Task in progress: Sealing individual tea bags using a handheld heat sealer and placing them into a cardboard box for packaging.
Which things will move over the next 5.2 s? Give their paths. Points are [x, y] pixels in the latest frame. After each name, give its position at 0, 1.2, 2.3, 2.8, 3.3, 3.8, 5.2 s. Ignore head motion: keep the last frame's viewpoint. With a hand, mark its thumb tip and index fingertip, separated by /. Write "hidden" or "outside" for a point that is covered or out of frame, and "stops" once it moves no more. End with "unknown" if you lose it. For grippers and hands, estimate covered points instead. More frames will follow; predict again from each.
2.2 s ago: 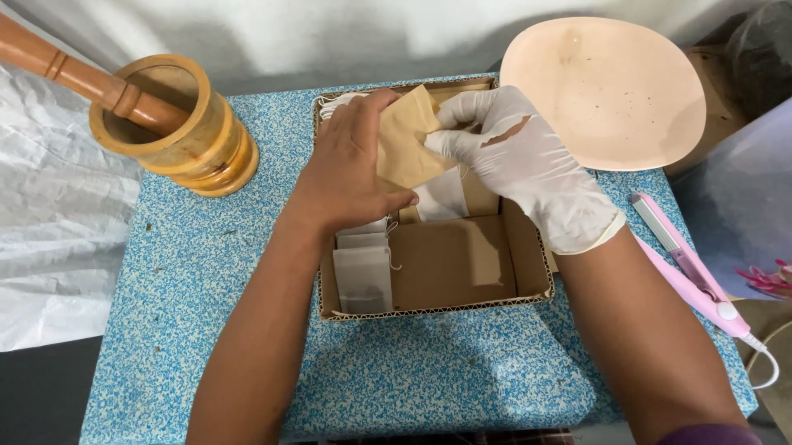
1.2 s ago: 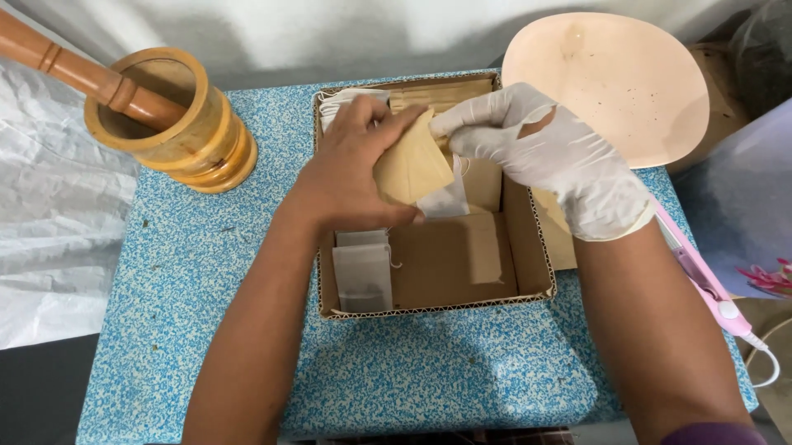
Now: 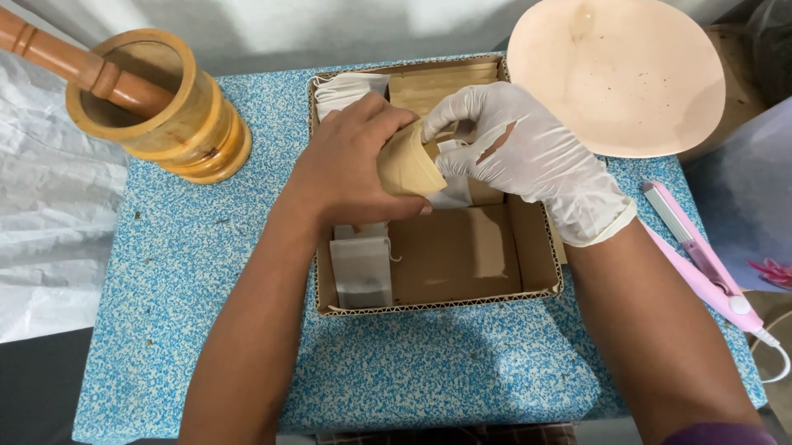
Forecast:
brown paper pouch: [408, 163] [408, 157] [408, 158] [406, 158] [404, 151] [406, 157] [401, 145]
white tea bag: [453, 185] [453, 185] [453, 185] [453, 185] [449, 178] [452, 178] [458, 95]
left hand: [428, 214]/[415, 126] [423, 206]/[412, 111] [428, 211]/[411, 116] [429, 212]/[407, 118] [426, 203]/[404, 111] [426, 209]/[406, 117] [426, 189]/[396, 99]
right hand: [451, 157]/[421, 139] [449, 158]/[440, 155] [460, 150]/[444, 140] [461, 141]/[454, 137] [467, 162]/[450, 140] [473, 157]/[451, 148] [468, 83]/[476, 42]

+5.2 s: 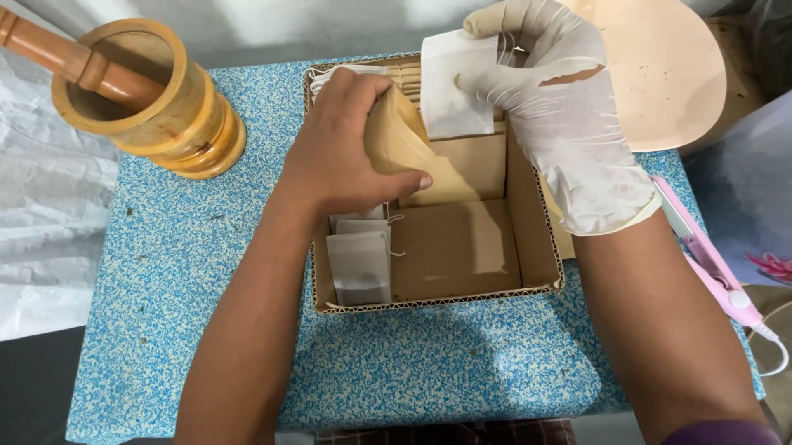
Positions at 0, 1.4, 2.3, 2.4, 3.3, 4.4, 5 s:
brown paper pouch: [397, 138] [395, 156] [394, 149] [394, 150] [391, 142] stops
white tea bag: [458, 84] [416, 84] [402, 94] [402, 111] hidden hidden hidden
right hand: [466, 75]/[475, 33] [423, 118]/[431, 59] [418, 99]/[424, 67] [423, 94]/[425, 63] [420, 122]/[397, 65] [435, 152]/[419, 72] [428, 125]/[420, 65]

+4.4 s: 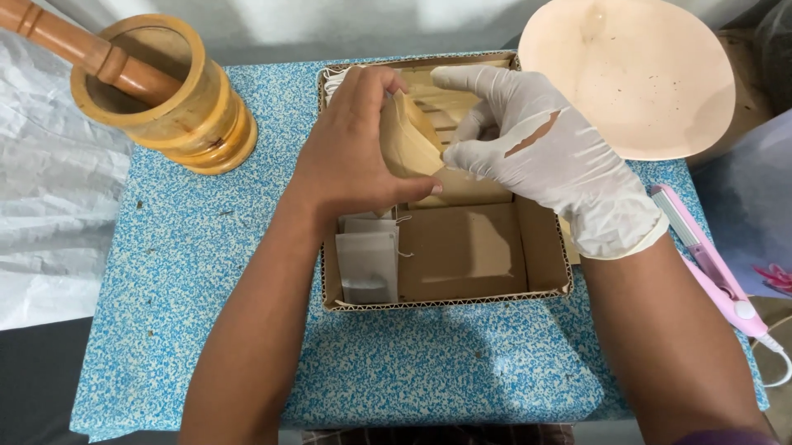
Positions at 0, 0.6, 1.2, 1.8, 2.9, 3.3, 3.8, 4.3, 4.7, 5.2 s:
brown paper pouch: [407, 140] [405, 141] [406, 137] [412, 119] [423, 121] [424, 120] [417, 137] [423, 133] [421, 140] [437, 152]
left hand: [433, 188]/[401, 97] [432, 190]/[400, 97] [435, 186]/[398, 94] [434, 188]/[401, 66] [427, 187]/[401, 87] [443, 184]/[395, 97] [437, 181]/[398, 101] [440, 165]/[397, 91] [416, 128]/[395, 108] [408, 131]/[398, 128]
right hand: [449, 154]/[435, 74] [445, 127]/[437, 68] [439, 140]/[433, 46] [437, 128]/[442, 39] [438, 142]/[453, 15] [426, 126]/[454, 2] [441, 143]/[420, 38] [442, 131]/[417, 34] [440, 125]/[438, 19] [462, 139]/[445, 83]

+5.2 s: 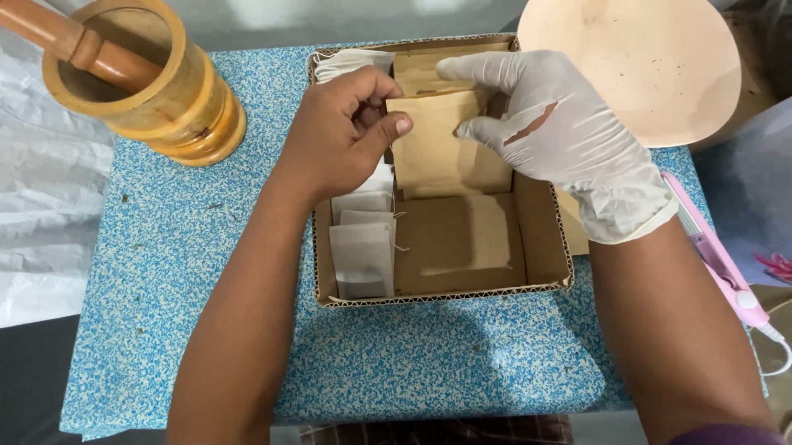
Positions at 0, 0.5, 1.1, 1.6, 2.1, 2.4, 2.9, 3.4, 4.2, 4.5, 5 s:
brown paper pouch: [436, 141] [443, 149] [443, 144] [447, 139] [447, 139] [447, 139] [447, 139] [447, 139] [453, 158] [448, 154] [437, 155]
pink handheld heat sealer: [714, 256] [714, 256] [714, 256] [714, 256] [714, 256] [726, 247] [739, 226] [695, 126] [497, 95] [475, 93] [466, 104]
left hand: [406, 119]/[395, 116] [416, 175]/[405, 99] [383, 168]/[402, 79] [460, 159]/[476, 76] [690, 276]/[724, 194] [690, 293]/[716, 219] [680, 273]/[737, 194] [595, 213]/[669, 109] [405, 129]/[401, 127] [397, 125]/[398, 112] [386, 122]/[363, 98]
right hand: [462, 127]/[444, 67] [480, 135]/[459, 103] [455, 149]/[453, 95] [553, 146]/[559, 87] [691, 252]/[711, 205] [680, 284]/[727, 218] [711, 254]/[752, 204] [663, 171]/[704, 96] [492, 124]/[499, 56] [477, 113]/[484, 55] [468, 119]/[475, 72]

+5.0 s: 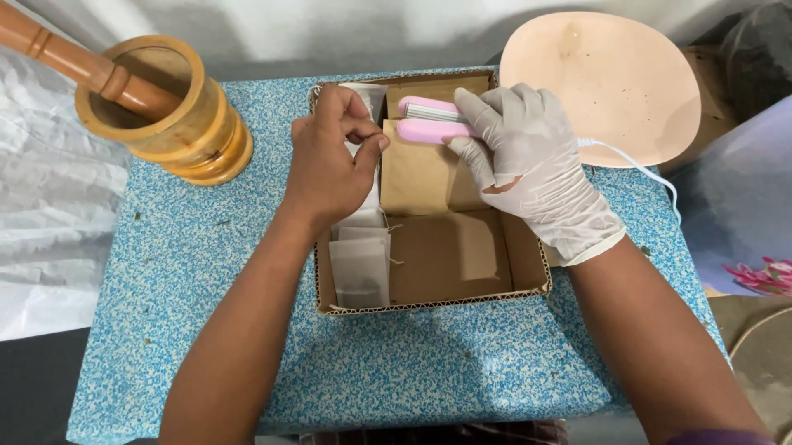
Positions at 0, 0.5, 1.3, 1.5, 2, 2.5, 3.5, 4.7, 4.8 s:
pink handheld heat sealer: [450, 124] [452, 126] [466, 124] [460, 136] [463, 134] [451, 142] stops
left hand: [382, 139]/[361, 119] [396, 148]/[377, 117] [390, 144]/[381, 134] [394, 144]/[384, 131] [400, 154]/[383, 149] [406, 157]/[391, 151] [407, 160]/[401, 154] [411, 148]/[399, 158] [410, 147]/[392, 161]
right hand: [453, 137]/[458, 97] [457, 134]/[462, 105] [464, 146]/[475, 90] [461, 151]/[468, 103] [464, 146]/[472, 110] [451, 153]/[459, 114] [451, 150]/[459, 115] [449, 155]/[447, 91] [444, 152]/[449, 86]

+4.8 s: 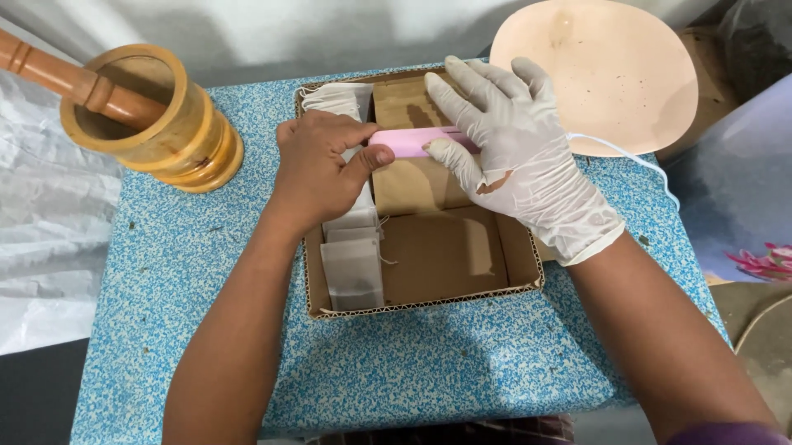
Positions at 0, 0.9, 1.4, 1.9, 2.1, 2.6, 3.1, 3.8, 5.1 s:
left hand: [393, 146]/[378, 161] [393, 146]/[391, 133] [392, 143]/[386, 129] stops
right hand: [429, 150]/[430, 83] [417, 156]/[435, 121] [417, 157]/[418, 88] [427, 149]/[435, 90] [424, 157]/[434, 93] [427, 159]/[436, 99] [428, 155]/[435, 102] [424, 154]/[444, 127] [428, 151]/[427, 108]

